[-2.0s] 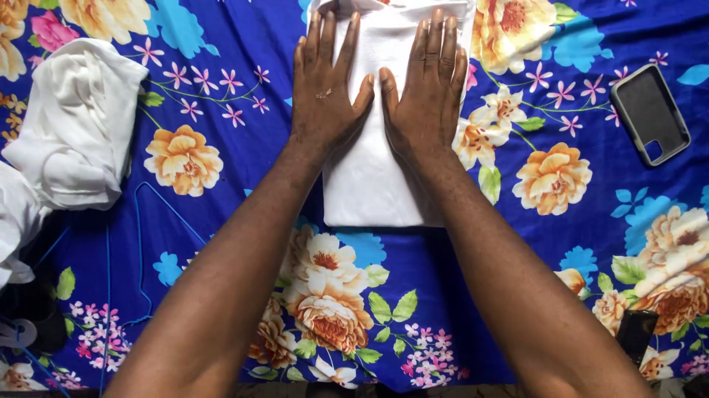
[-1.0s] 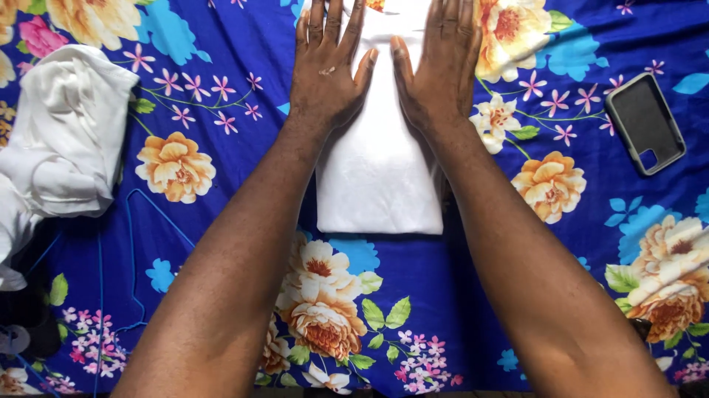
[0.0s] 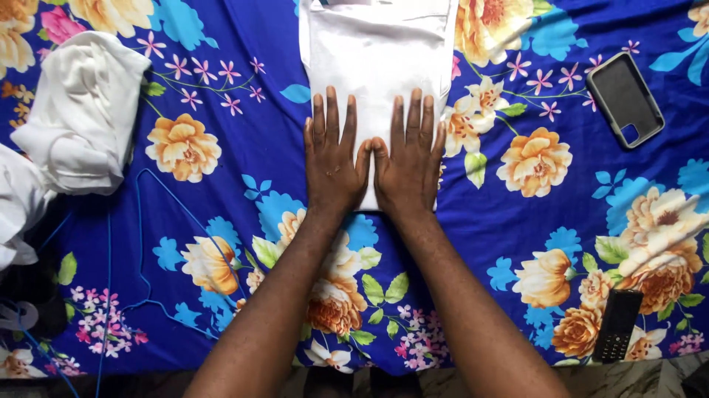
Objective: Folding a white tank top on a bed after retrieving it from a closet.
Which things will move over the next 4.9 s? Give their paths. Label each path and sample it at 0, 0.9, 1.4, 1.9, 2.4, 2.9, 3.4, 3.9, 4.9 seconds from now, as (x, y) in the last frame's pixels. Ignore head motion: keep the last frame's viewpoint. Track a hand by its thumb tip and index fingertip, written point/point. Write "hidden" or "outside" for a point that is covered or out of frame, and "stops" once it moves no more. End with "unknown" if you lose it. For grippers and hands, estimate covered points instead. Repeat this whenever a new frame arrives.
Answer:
white tank top: (377, 102) (377, 102) (379, 106) (370, 151) (368, 125) (367, 114) stops
left hand: (368, 139)/(348, 95) (367, 210)/(350, 148) (337, 209)/(357, 166) (344, 213)/(343, 203) (309, 83)/(310, 84) (365, 104)/(349, 59) (357, 113)/(322, 69) (368, 115)/(322, 67) (373, 107)/(341, 58)
right hand: (371, 138)/(400, 95) (386, 208)/(396, 151) (401, 217)/(387, 166) (407, 224)/(402, 207) (406, 89)/(416, 85) (382, 86)/(403, 46) (355, 105)/(392, 56) (378, 92)/(430, 54) (379, 91)/(427, 51)

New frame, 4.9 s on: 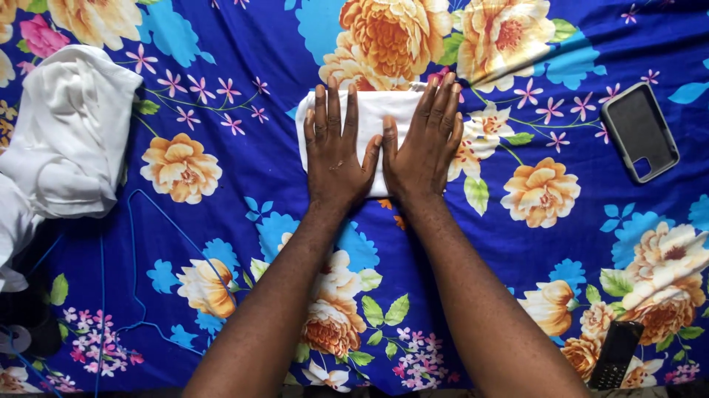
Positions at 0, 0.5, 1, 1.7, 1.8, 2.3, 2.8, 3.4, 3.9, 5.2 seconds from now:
white tank top: (378, 139) (378, 139) (374, 140) (380, 164) (377, 162) (377, 162) (377, 162) (379, 187) (458, 293) hidden
left hand: (380, 136)/(349, 86) (377, 155)/(336, 100) (339, 202)/(345, 162) (342, 136)/(320, 96) (359, 138)/(345, 94) (370, 138)/(359, 90) (371, 139)/(362, 92) (370, 169)/(350, 140) (431, 321)/(416, 263) unknown
right hand: (388, 119)/(439, 80) (387, 130)/(442, 85) (394, 205)/(400, 153) (418, 150)/(434, 131) (402, 148)/(418, 119) (373, 148)/(412, 103) (384, 151)/(420, 107) (431, 188)/(442, 160) (548, 360)/(571, 328) unknown

